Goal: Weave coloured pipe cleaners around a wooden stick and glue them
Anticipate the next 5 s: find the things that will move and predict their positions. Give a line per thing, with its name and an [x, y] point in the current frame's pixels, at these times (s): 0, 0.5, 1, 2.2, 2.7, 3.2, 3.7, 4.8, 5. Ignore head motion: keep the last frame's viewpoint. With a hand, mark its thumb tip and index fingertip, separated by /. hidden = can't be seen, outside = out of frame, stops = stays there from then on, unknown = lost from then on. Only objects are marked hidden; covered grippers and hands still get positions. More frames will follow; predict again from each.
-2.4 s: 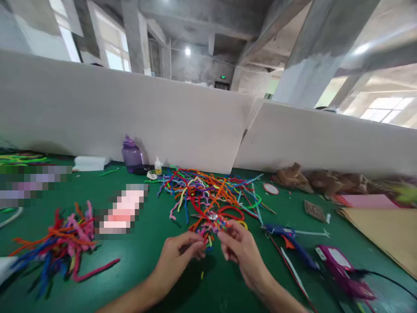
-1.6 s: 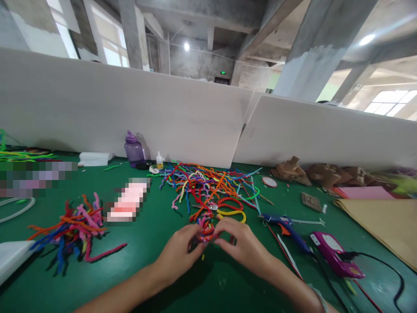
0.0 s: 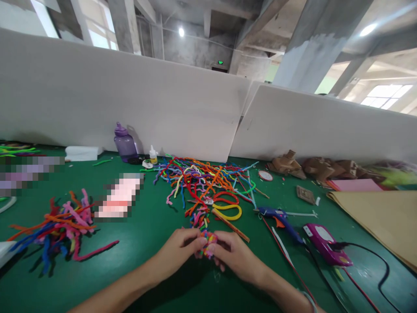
multicoloured woven pipe cleaner piece: [208, 243] [208, 238] [207, 243] [205, 247] [209, 236] [208, 233] [208, 235] [211, 248] [211, 247]
left hand: [208, 239]/[206, 253] [208, 241]/[205, 235] [207, 240]/[205, 247] [207, 236]/[202, 248] [208, 237]/[207, 241] [205, 232]/[202, 234] [209, 239]/[206, 244] [209, 248]/[209, 253] [207, 247]/[208, 253]
right hand: [207, 245]/[207, 253] [214, 242]/[221, 255] [208, 250]/[213, 261] [208, 253]/[214, 255] [214, 238]/[216, 244] [209, 245]/[214, 247] [210, 239]/[210, 242] [216, 247]/[214, 253] [215, 248]/[213, 252]

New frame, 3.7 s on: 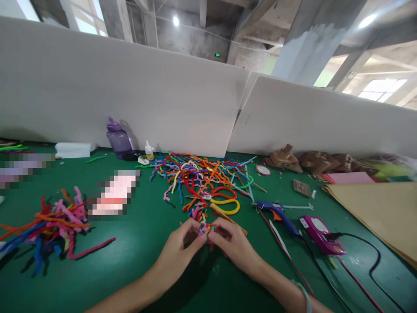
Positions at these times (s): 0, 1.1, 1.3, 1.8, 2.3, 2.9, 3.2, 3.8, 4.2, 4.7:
multicoloured woven pipe cleaner piece: [206, 230] [209, 242] [209, 242] [209, 227] [209, 231] [206, 243] [208, 243] [207, 238] [206, 232] [208, 241]
left hand: [207, 233]/[204, 239] [207, 243]/[208, 247] [206, 241]/[206, 247] [211, 233]/[212, 235] [213, 245]/[210, 245] [205, 244]/[200, 246] [204, 243]/[200, 247] [207, 243]/[204, 246] [211, 243]/[213, 240] [207, 238]/[206, 256]
right hand: [208, 234]/[208, 237] [214, 242]/[212, 247] [214, 242]/[212, 247] [212, 236]/[213, 244] [210, 237]/[216, 245] [212, 242]/[211, 248] [214, 244]/[213, 250] [208, 239]/[210, 246] [214, 224]/[219, 244] [210, 239]/[218, 256]

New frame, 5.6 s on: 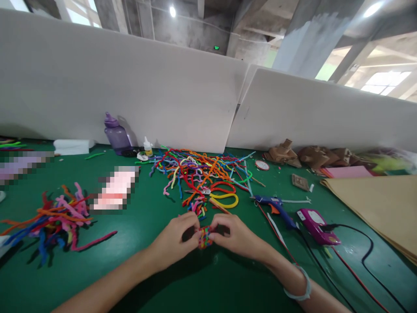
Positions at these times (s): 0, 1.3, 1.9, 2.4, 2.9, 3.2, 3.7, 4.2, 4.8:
multicoloured woven pipe cleaner piece: [205, 237] [209, 249] [207, 239] [209, 238] [204, 226] [205, 226] [202, 225] [212, 230] [222, 232]
left hand: [201, 231]/[197, 238] [208, 248]/[208, 253] [205, 234]/[206, 248] [209, 240]/[207, 243] [209, 229]/[201, 232] [208, 233]/[203, 234] [209, 233]/[212, 226] [216, 236]/[218, 220] [221, 240]/[227, 225]
right hand: [210, 236]/[211, 236] [209, 246]/[211, 249] [207, 239]/[209, 249] [211, 241]/[215, 245] [212, 230]/[213, 228] [210, 233]/[207, 232] [213, 234]/[207, 230] [223, 230]/[214, 239] [244, 235]/[234, 234]

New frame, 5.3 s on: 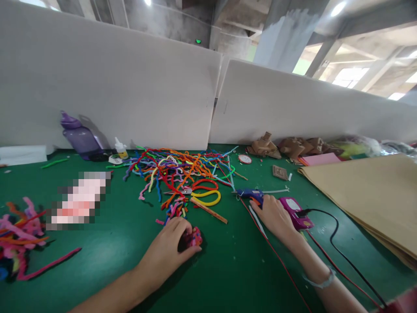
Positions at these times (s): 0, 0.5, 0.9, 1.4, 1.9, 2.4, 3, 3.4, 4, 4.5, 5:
blue hot glue gun: [255, 197] [260, 194] [235, 218] [231, 217] [231, 217] [233, 219] [235, 222] [262, 198] [257, 203] stops
wooden stick: [209, 210] [209, 210] [209, 210] [209, 210] [209, 210] [209, 210] [209, 210] [209, 210] [210, 211] [210, 214] [230, 199]
left hand: [199, 246]/[190, 238] [194, 240]/[195, 241] [193, 241]/[196, 243] [193, 240]/[195, 243] [193, 240]/[195, 244] [194, 241]/[194, 244] [194, 241]/[196, 242] [195, 247]/[196, 246] [190, 247]/[190, 239] stops
right hand: [253, 201]/[262, 204] [257, 205]/[267, 197] [242, 231]/[244, 222] [239, 229]/[239, 223] [239, 230]/[240, 223] [240, 232]/[240, 224] [242, 237]/[244, 224] [260, 204]/[268, 206] [218, 219]/[219, 213] [217, 215]/[212, 214] [225, 205]/[224, 203]

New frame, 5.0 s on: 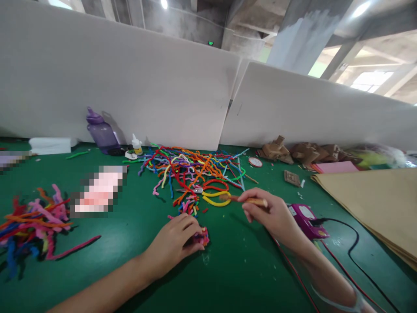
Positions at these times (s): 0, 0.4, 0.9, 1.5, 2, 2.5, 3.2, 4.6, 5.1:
wooden stick: [244, 199] [220, 220] [213, 221] [218, 225] [223, 224] [224, 225] [223, 222] [221, 225] [230, 217]
right hand: [241, 205]/[240, 203] [216, 212]/[215, 221] [208, 220]/[209, 230] [212, 225]/[213, 234] [219, 221]/[219, 232] [222, 219]/[222, 230] [220, 217]/[221, 226] [214, 222]/[217, 229] [226, 209]/[229, 219]

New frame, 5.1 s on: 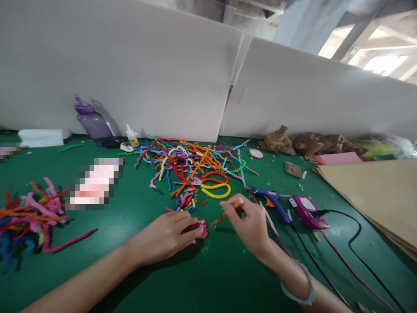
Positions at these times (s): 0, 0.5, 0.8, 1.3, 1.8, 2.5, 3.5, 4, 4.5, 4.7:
wooden stick: [227, 212] [221, 217] [221, 214] [222, 215] [221, 216] [222, 214] [228, 210] [244, 164] [218, 197] [225, 199]
right hand: [223, 202]/[227, 213] [223, 209]/[220, 210] [224, 209]/[226, 213] [217, 210]/[225, 216] [220, 213]/[224, 217] [217, 208]/[218, 209] [218, 207]/[230, 213] [253, 181]/[247, 171] [228, 200]/[223, 201] [221, 215]/[217, 199]

